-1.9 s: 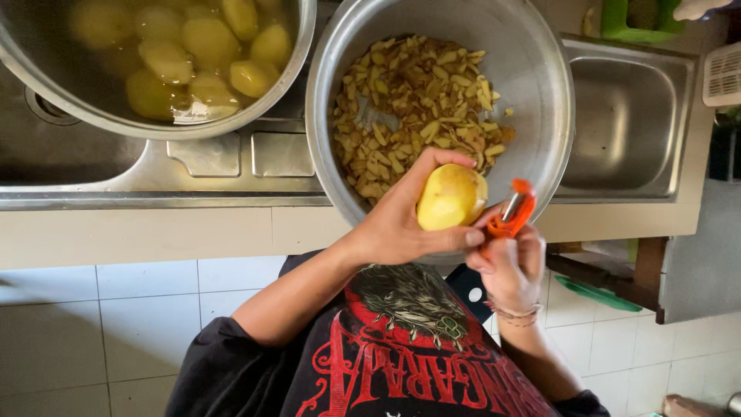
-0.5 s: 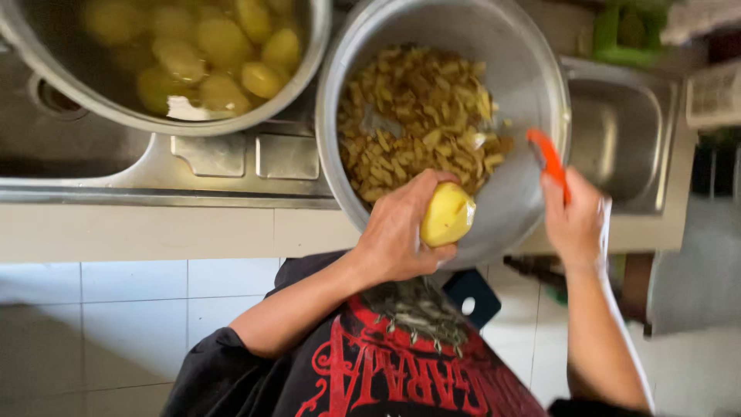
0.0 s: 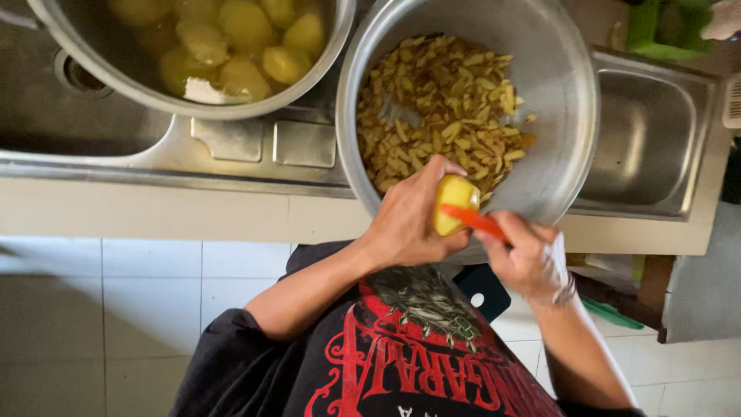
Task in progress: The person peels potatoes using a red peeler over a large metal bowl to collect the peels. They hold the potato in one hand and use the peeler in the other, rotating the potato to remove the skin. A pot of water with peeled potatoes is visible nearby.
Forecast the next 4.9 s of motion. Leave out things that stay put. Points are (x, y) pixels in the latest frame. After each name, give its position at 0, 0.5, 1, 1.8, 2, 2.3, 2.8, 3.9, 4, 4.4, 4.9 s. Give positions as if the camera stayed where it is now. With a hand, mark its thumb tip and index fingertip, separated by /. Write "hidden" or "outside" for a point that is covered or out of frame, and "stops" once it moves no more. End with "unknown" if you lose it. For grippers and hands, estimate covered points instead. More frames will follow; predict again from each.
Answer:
yellow potato: (456, 204) (429, 185) (407, 170) (444, 198) (500, 211) (505, 200) (476, 184) (488, 198) (484, 193) (494, 224) (509, 233)
red vegetable peeler: (475, 221) hidden hidden (448, 114) (509, 115) (554, 200) (515, 218) (519, 229) (510, 239) (523, 146) (505, 232)
left hand: (467, 237)/(460, 175) (456, 189)/(447, 153) (457, 206)/(430, 160) (480, 236)/(445, 162) (512, 243)/(495, 171) (503, 184)/(507, 148) (475, 191)/(446, 156) (481, 186)/(477, 157) (478, 183)/(471, 157) (490, 213)/(487, 181) (526, 271)/(507, 191)
right hand: (488, 229)/(493, 224) (368, 122)/(365, 123) (317, 130)/(319, 136) (460, 136)/(472, 142) (509, 144)/(503, 143) (530, 235)/(542, 173) (520, 227)/(525, 210) (523, 240)/(526, 222) (516, 249)/(525, 230) (524, 169)/(529, 165) (520, 231)/(523, 229)

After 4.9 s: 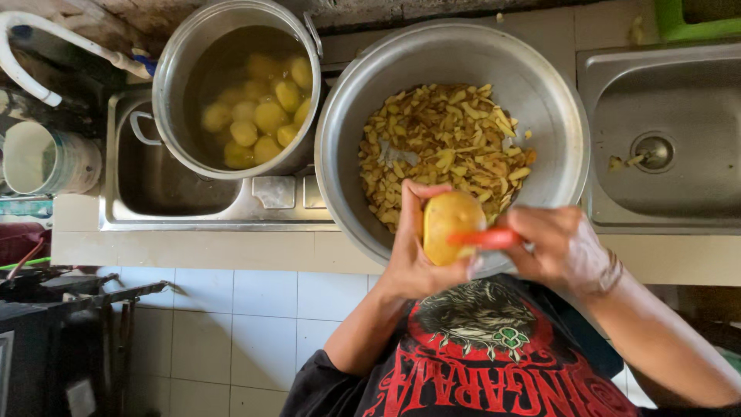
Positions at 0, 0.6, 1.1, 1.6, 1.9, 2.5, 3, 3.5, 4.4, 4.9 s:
yellow potato: (453, 228) (449, 224) (446, 226) (448, 240) (449, 234) (443, 222) (444, 228) (441, 227) (439, 235) (428, 221)
red vegetable peeler: (486, 239) (470, 262) (473, 263) (523, 206) (473, 270) (488, 222) (484, 257) (482, 239) (513, 159) (553, 164)
left hand: (479, 262)/(444, 192) (481, 256)/(449, 185) (477, 258)/(443, 187) (476, 283)/(449, 200) (478, 280)/(453, 197) (466, 253)/(444, 193) (469, 261)/(444, 196) (465, 254)/(432, 198) (458, 255)/(424, 202) (460, 258)/(429, 188)
right hand: (500, 235)/(507, 233) (492, 279)/(502, 258) (493, 276)/(504, 259) (527, 223)/(531, 213) (495, 283)/(503, 262) (496, 217)/(502, 212) (498, 267)/(504, 253) (491, 246)/(497, 237) (503, 184)/(510, 171) (544, 188)/(548, 195)

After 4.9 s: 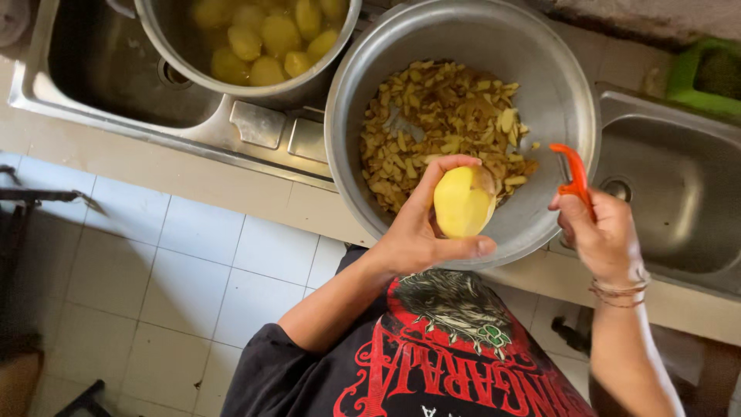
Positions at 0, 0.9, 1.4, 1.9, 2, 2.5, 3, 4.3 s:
yellow potato: (464, 202) (466, 209) (477, 230) (475, 216) (480, 227) (479, 225) (488, 224) (419, 192)
red vegetable peeler: (572, 177) (536, 201) (559, 194) (505, 242) (494, 246) (493, 241) (534, 206) (558, 180)
left hand: (489, 249)/(475, 167) (486, 256)/(471, 180) (498, 269)/(486, 205) (498, 251)/(486, 192) (500, 248)/(487, 189) (495, 250)/(483, 191) (481, 241)/(490, 187) (439, 221)/(408, 157)
right hand: (558, 197)/(553, 205) (530, 221)/(523, 211) (555, 212)/(552, 214) (518, 251)/(530, 242) (511, 243)/(523, 239) (505, 252)/(519, 252) (524, 229)/(510, 196) (550, 196)/(544, 202)

